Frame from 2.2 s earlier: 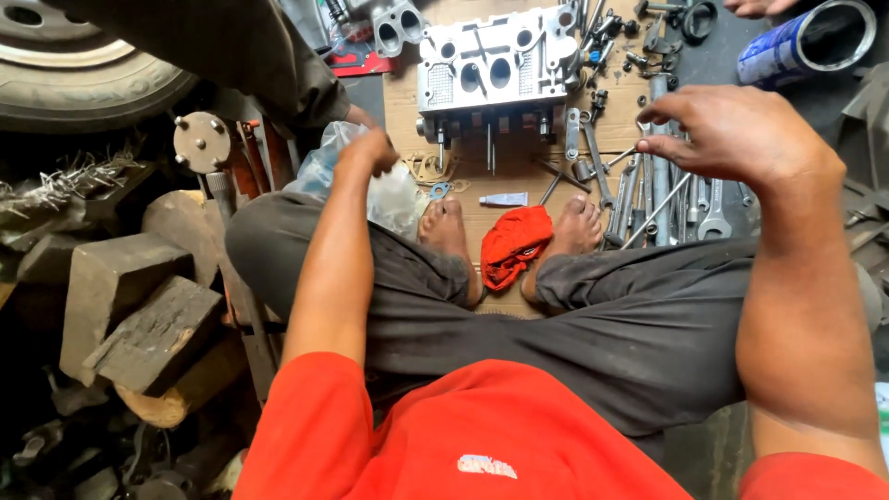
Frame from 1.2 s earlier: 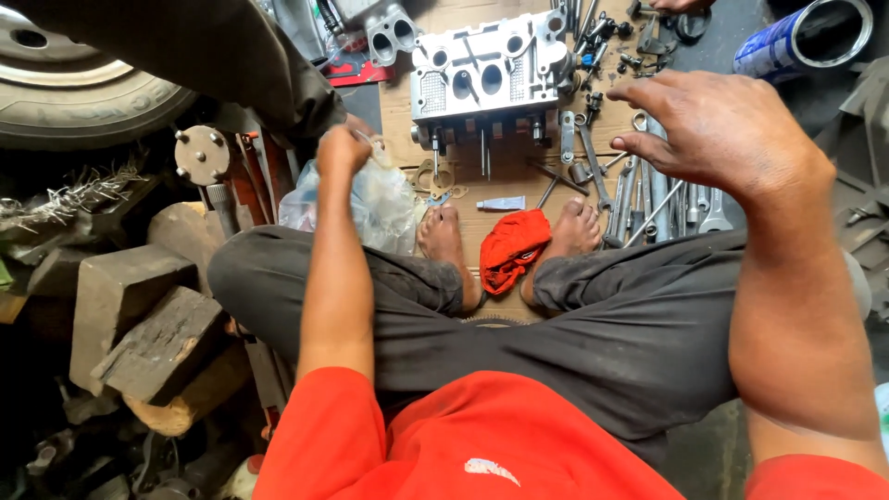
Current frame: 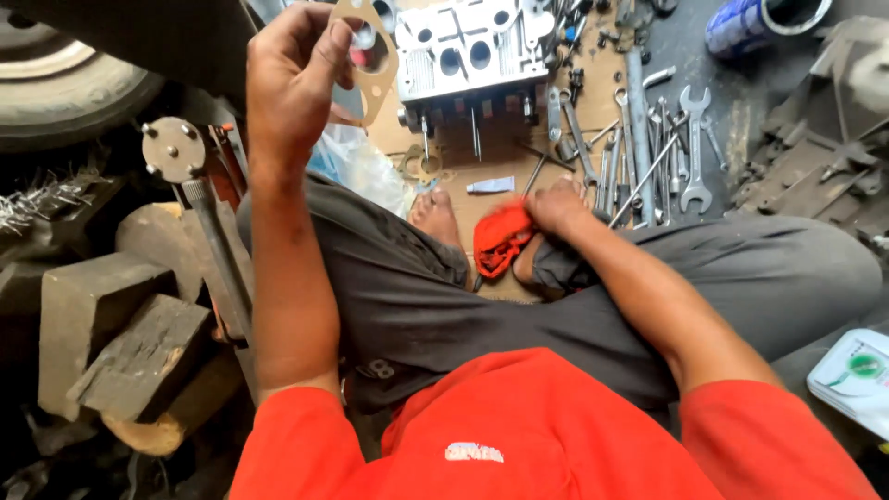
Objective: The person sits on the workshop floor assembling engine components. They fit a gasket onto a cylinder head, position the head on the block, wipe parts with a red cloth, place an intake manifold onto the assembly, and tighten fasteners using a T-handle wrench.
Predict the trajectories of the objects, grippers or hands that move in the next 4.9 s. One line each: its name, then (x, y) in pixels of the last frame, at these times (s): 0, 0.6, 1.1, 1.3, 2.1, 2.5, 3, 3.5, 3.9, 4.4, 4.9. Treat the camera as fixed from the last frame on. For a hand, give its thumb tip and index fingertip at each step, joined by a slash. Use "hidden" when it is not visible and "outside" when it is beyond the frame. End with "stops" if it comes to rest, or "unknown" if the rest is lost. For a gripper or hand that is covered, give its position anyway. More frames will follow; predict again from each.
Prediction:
tan two-port paper gasket: (364, 58) (411, 24) (424, 24) (409, 19) (409, 11) (413, 4) (413, 1) (410, 0) outside (383, 2) outside
red cloth: (503, 236) (492, 66) (477, 60) (494, 66) (476, 104) (492, 31) (468, 49) (460, 52) (437, 92) (427, 63) (425, 81)
left hand: (353, 29)/(361, 27) outside/(397, 0) outside/(410, 4) outside/(397, 2) outside outside outside outside outside outside outside
right hand: (533, 220)/(531, 207) (505, 38)/(504, 16) (492, 98)/(474, 38) (505, 97)/(500, 35) (476, 76)/(457, 42) (511, 20)/outside (460, 118)/(459, 44) (478, 89)/(458, 54) (442, 148)/(429, 103) (398, 93)/(410, 32) (441, 101)/(430, 67)

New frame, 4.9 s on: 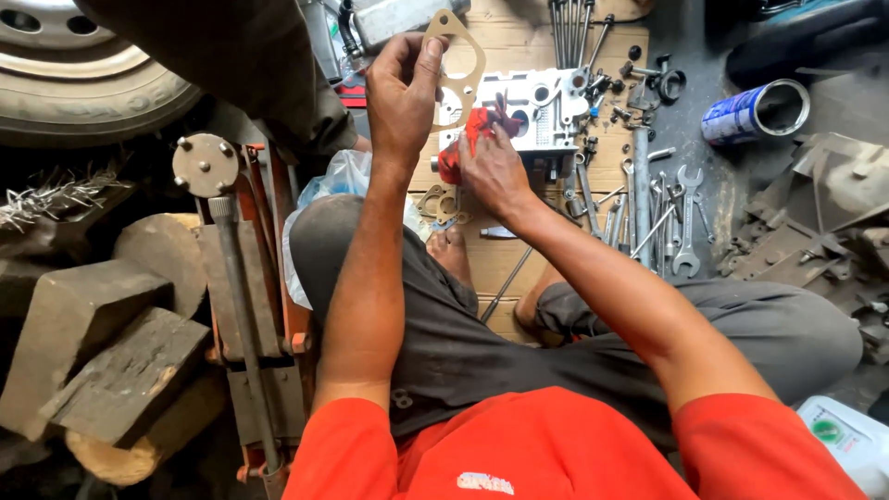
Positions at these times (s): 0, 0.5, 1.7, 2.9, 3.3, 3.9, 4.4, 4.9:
tan two-port paper gasket: (453, 69) (466, 73) (442, 61) (425, 65) (461, 95) (495, 69) (528, 128) (530, 90)
red cloth: (465, 144) (467, 126) (513, 98) (559, 136) (629, 353) (497, 272) stops
left hand: (436, 43)/(443, 50) (449, 45)/(455, 50) (421, 36)/(431, 37) (405, 40)/(416, 44) (451, 69)/(446, 68) (475, 91)/(473, 83) (488, 98)/(495, 87) (492, 73)/(490, 69)
right hand: (475, 162)/(468, 131) (429, 173)/(451, 123) (451, 99)/(447, 91) (580, 169)/(565, 154) (625, 334)/(592, 305) (584, 175)/(578, 177) (575, 114)/(563, 110) (571, 71)/(561, 65)

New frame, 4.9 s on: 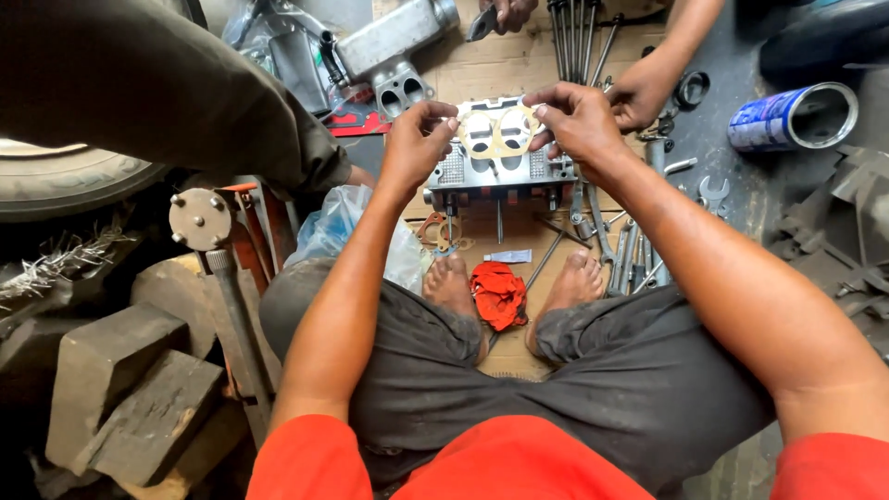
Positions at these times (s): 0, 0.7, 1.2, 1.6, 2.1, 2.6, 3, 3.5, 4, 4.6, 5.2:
tan two-port paper gasket: (496, 132) (491, 140) (491, 166) (491, 159) (490, 161) (488, 166) (488, 167) stops
left hand: (454, 121)/(454, 115) (451, 117)/(450, 119) (453, 141)/(450, 149) (451, 138)/(448, 143) (451, 140)/(442, 140) (450, 148)/(441, 147) (451, 150)/(445, 145) (447, 154)/(449, 147) (446, 155)/(446, 149) (443, 155)/(448, 150) (439, 159)/(446, 149)
right hand: (535, 110)/(526, 103) (533, 113)/(524, 108) (531, 137)/(522, 133) (529, 132)/(522, 126) (525, 138)/(519, 133) (519, 147)/(517, 135) (521, 155)/(520, 140) (520, 153)/(517, 142) (530, 153)/(525, 145) (508, 167)/(511, 153) (492, 193)/(490, 158)

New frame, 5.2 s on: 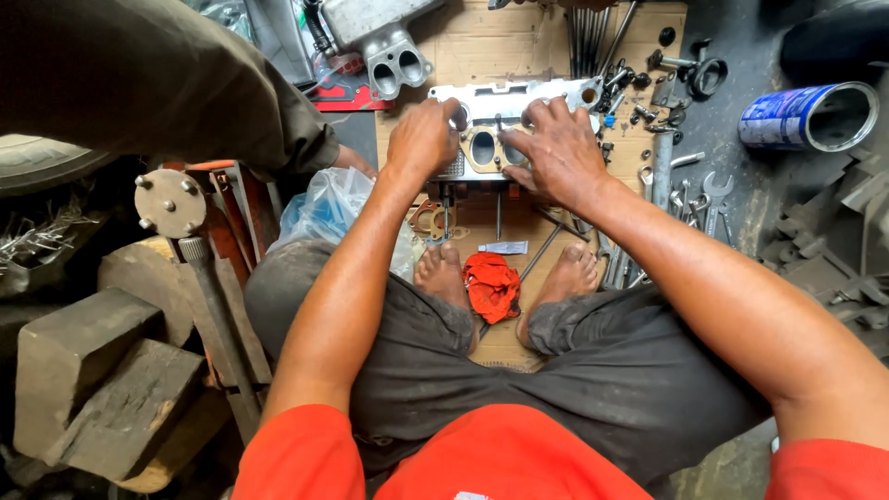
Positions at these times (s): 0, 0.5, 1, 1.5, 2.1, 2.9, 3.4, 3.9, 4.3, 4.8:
red cloth: (492, 286) (492, 286) (492, 286) (492, 286) (492, 286) (492, 286) (492, 286) (492, 286) (485, 263) (492, 317)
aluminium intake manifold: (379, 21) (379, 21) (379, 21) (379, 21) outside outside hidden outside outside outside
left hand: (450, 135)/(457, 124) (456, 129)/(458, 119) (452, 132)/(456, 122) (443, 117)/(439, 107) (417, 10)/outside (419, 58)/outside (523, 406)/(515, 364) (783, 380)/(810, 296) (505, 292)/(500, 269) (519, 301)/(518, 281)
right hand: (506, 176)/(505, 136) (546, 140)/(544, 121) (544, 137)/(543, 122) (543, 140)/(548, 114) (628, 66)/(638, 28) (662, 109)/(675, 59) (660, 382)/(715, 290) outside outside outside

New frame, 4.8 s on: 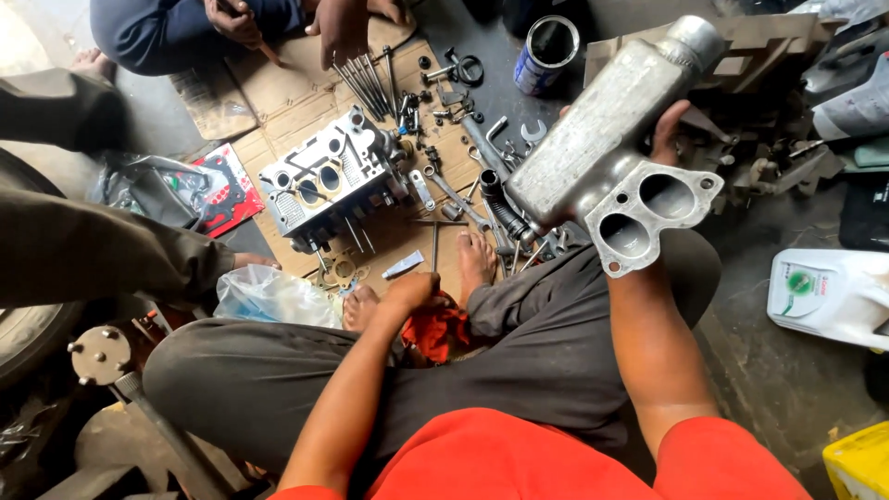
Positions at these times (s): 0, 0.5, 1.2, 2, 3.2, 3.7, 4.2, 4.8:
red cloth: (436, 331) (428, 307) stops
aluminium intake manifold: (611, 132) (509, 145) (304, 165) (285, 181) (291, 168) (274, 179) stops
left hand: (442, 302)/(434, 287) (494, 280)/(461, 241) (163, 212)/(224, 189) (215, 207)/(233, 211) (203, 197)/(229, 193) (166, 209)/(223, 198) (174, 213)/(217, 203) (164, 226)/(211, 216)
right hand: (705, 123)/(613, 95) (588, 113)/(501, 100) (408, 94)/(383, 47) (334, 124)/(325, 108) (338, 88)/(336, 95) (339, 101)/(335, 116) (323, 102)/(326, 112) (319, 105)/(327, 117)

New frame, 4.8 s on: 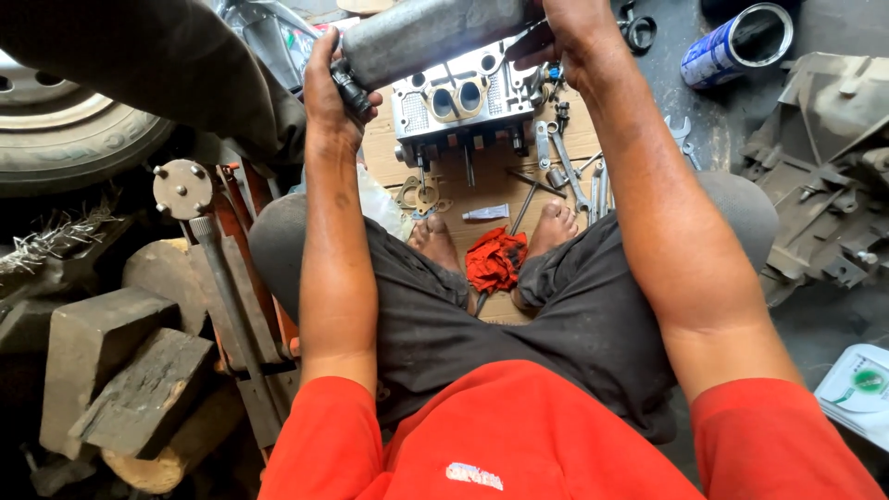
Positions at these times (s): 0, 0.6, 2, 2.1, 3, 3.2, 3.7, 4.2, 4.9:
red cloth: (495, 261) (495, 261) (495, 261) (495, 261) (495, 261) (495, 261) (492, 262) (511, 239) (503, 251)
aluminium intake manifold: (438, 35) (452, 78) (468, 103) stops
left hand: (328, 28)/(364, 45) (356, 76)/(366, 72) (411, 103)/(406, 105) (411, 100)/(407, 107) (359, 49)/(352, 56) (460, 173)/(463, 173) (499, 247)/(496, 244) (525, 218)/(529, 211) (525, 196)/(529, 217)
right hand: outside (539, 43)/(528, 24) (537, 93)/(527, 73) (535, 91)/(525, 75) (573, 35)/(582, 20) outside (674, 5)/outside (547, 212)/(549, 196) (599, 107)/(603, 91)

